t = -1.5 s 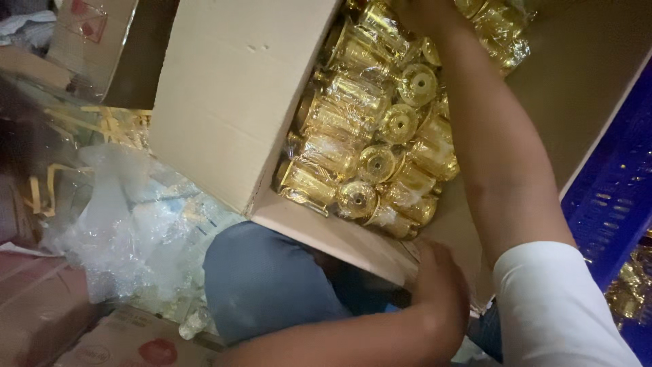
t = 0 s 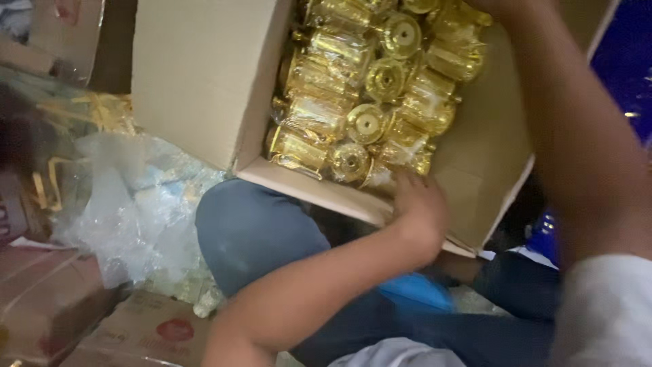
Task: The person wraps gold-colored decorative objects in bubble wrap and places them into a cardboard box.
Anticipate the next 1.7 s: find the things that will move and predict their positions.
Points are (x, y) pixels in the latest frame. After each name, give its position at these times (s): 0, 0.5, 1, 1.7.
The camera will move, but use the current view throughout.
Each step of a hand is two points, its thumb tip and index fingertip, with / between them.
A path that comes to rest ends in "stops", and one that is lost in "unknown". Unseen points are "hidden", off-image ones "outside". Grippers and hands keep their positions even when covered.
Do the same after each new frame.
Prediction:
clear plastic wrap: hidden (536, 218) (508, 220) (585, 267)
left hand: (415, 216)/(423, 196) (433, 221)/(427, 199) (442, 223)/(431, 195) (588, 267)/(572, 247)

